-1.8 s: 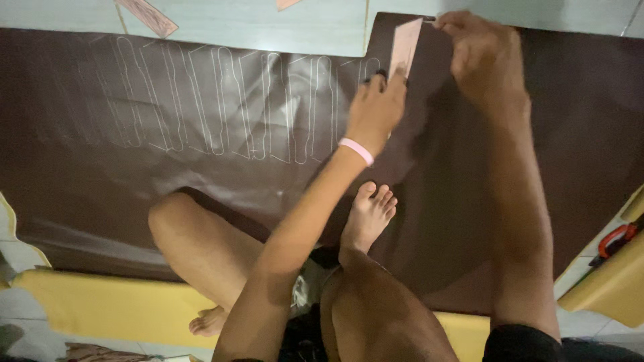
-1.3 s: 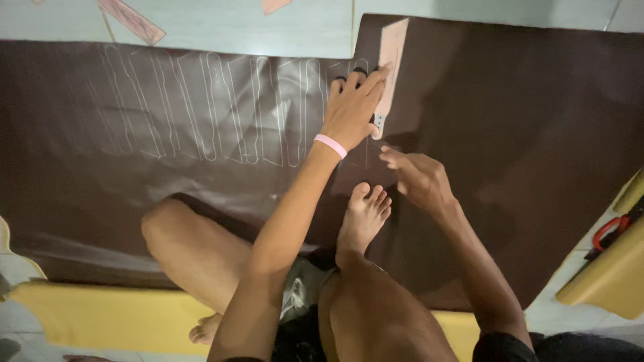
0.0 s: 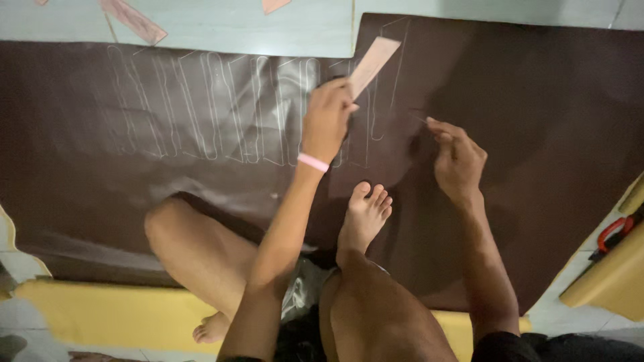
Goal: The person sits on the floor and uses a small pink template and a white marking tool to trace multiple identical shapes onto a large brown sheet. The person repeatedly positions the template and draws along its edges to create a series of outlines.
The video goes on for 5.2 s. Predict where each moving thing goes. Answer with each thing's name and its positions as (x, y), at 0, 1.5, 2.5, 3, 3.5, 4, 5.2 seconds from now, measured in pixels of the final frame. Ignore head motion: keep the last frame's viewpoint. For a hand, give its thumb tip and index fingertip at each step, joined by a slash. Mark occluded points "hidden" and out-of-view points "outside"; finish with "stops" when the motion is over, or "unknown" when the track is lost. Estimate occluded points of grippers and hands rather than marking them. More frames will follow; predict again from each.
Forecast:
pink strap template: (356, 82) (418, 87) (417, 85) (408, 83) (401, 84) (407, 80) (411, 85)
thin marking pen: (423, 120) (482, 145) hidden hidden (416, 42) (432, 39) (400, 146)
left hand: (361, 108)/(352, 86) (395, 142)/(411, 86) (409, 125)/(416, 94) (394, 131)/(409, 101) (388, 123)/(408, 94) (414, 91)/(412, 63) (389, 120)/(406, 77)
right hand: (444, 132)/(435, 126) (405, 150)/(423, 115) (428, 131)/(449, 97) (412, 140)/(403, 135) (443, 43)/(421, 49) (455, 53)/(440, 52) (420, 161)/(409, 154)

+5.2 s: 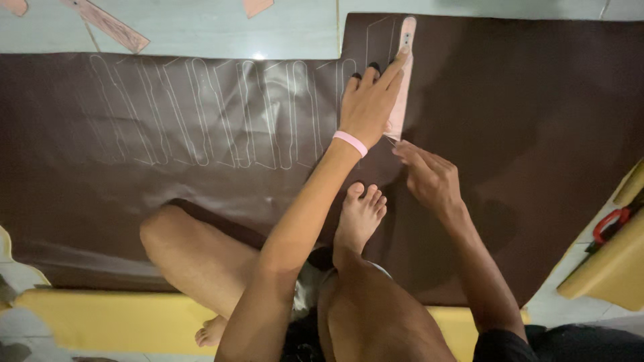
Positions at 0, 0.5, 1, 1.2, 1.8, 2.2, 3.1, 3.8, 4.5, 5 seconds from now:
pink strap template: (402, 78) (400, 76) (399, 76) (398, 75) (344, 87) (425, 99) (420, 79) (419, 79) stops
thin marking pen: (393, 142) (420, 65) (415, 42) (413, 38) (475, 65) (479, 92) (487, 141) (487, 140) hidden hidden
left hand: (382, 115)/(398, 71) (383, 102)/(398, 76) (384, 102)/(407, 80) (382, 105)/(406, 81) (344, 100)/(334, 79) (427, 120)/(433, 121) (405, 138)/(413, 75) (406, 142)/(412, 75) (398, 132)/(417, 102) (400, 132)/(414, 105)
right hand: (414, 157)/(403, 150) (443, 81)/(432, 76) (437, 50)/(426, 47) (435, 45)/(426, 42) (507, 87)/(496, 77) (488, 126)/(488, 122) (404, 148)/(426, 113) (404, 148)/(425, 113) (453, 113)/(449, 96) (414, 145)/(400, 139)

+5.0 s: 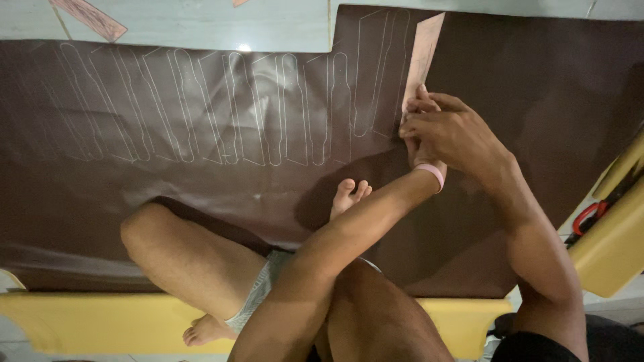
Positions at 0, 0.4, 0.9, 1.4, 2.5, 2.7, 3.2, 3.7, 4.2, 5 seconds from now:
pink strap template: (419, 72) (415, 75) (418, 70) (417, 73) (422, 74) (421, 73) (412, 105) (445, 92) (438, 79) (436, 79)
thin marking pen: hidden hidden (458, 16) hidden (424, 125) (423, 122) (465, 140) (506, 157) (498, 147) (495, 147)
left hand: (403, 125)/(417, 99) (409, 118)/(438, 90) (428, 89)/(424, 73) (396, 126)/(414, 59) (400, 131)/(429, 78) (399, 130)/(426, 84) (400, 109)/(413, 97) (423, 119)/(437, 92) (417, 136)/(435, 74) (416, 136)/(433, 76)
right hand: (419, 138)/(405, 132) (453, 34)/(437, 45) (489, 25)/(474, 27) (428, 165)/(419, 150) (443, 136)/(433, 128) (447, 134)/(438, 126) (512, 152)/(500, 147) (431, 156)/(452, 124) (421, 144)/(444, 113) (419, 143)/(441, 113)

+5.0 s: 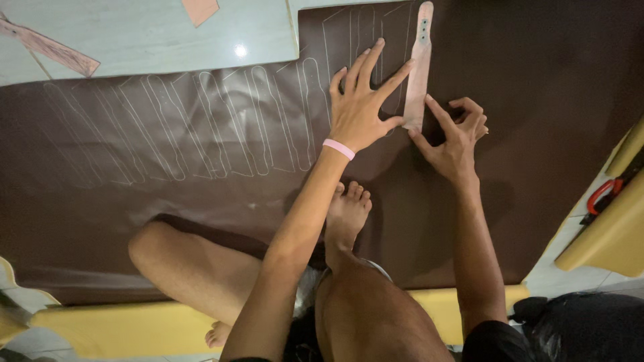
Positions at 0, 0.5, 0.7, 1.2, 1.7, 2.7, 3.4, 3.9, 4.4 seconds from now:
pink strap template: (419, 68) (419, 67) (419, 68) (419, 59) (419, 59) (414, 87) (408, 90) (409, 81) (399, 74)
thin marking pen: (486, 132) (487, 130) (488, 131) hidden hidden (426, 116) (412, 147) (435, 116) (420, 42)
left hand: (404, 128)/(413, 65) (403, 127)/(413, 66) (404, 127)/(413, 65) (407, 115)/(429, 84) (407, 115)/(422, 93) (397, 98)/(407, 66) (393, 99)/(406, 61) (394, 95)/(405, 67) (397, 94)/(409, 69)
right hand: (409, 134)/(428, 102) (410, 134)/(428, 102) (411, 135)/(428, 103) (464, 96)/(452, 84) (428, 114)/(417, 110) (443, 134)/(430, 124) (434, 162)/(419, 155) (464, 123)/(450, 123) (444, 52)/(434, 48)

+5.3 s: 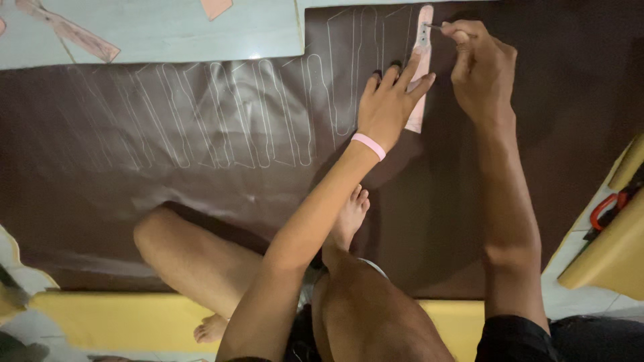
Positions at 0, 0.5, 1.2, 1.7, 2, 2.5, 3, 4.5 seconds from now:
pink strap template: (420, 69) (387, 94) (544, 28) (544, 28) (544, 28) (424, 82) (411, 43) (402, 50)
thin marking pen: (438, 27) hidden hidden (549, 180) (518, 152) (498, 97) (499, 91) hidden
left hand: (406, 93)/(431, 73) (380, 106)/(375, 94) (408, 107)/(414, 89) (453, 180)/(444, 169) (425, 158)/(445, 155) (394, 120)/(390, 111) (394, 124)/(394, 56) (395, 117)/(412, 78)
right hand: (459, 30)/(451, 29) (525, 174)/(529, 169) (538, 169)/(547, 163) (514, 150)/(521, 142) (459, 142)/(471, 120) (408, 124)/(418, 71) (405, 114)/(420, 63) (408, 121)/(399, 113)

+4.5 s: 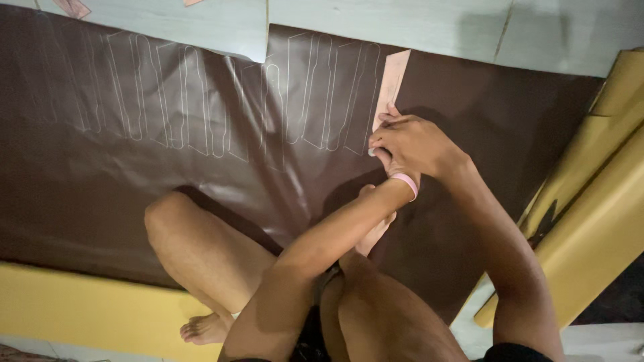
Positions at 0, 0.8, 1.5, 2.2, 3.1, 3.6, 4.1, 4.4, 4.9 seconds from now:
pink strap template: (386, 101) (382, 103) (382, 102) (377, 104) (377, 105) (376, 106) (337, 100) (423, 120) (436, 102)
thin marking pen: hidden hidden hidden (375, 159) (379, 151) (378, 144) (419, 136) (439, 144) (473, 158)
left hand: (372, 148)/(391, 117) (378, 140)/(392, 119) (363, 138)/(379, 100) (362, 149)/(379, 99) (362, 154)/(375, 106) (363, 155)/(377, 92) (336, 111)/(329, 100) (394, 137)/(402, 139) (387, 145)/(394, 95)
right hand: (383, 155)/(377, 147) (408, 60)/(401, 61) (415, 102)/(403, 93) (392, 169)/(382, 162) (397, 164)/(386, 156) (396, 155)/(387, 148) (439, 148)/(430, 143) (474, 158)/(467, 158) (403, 163)/(416, 132)

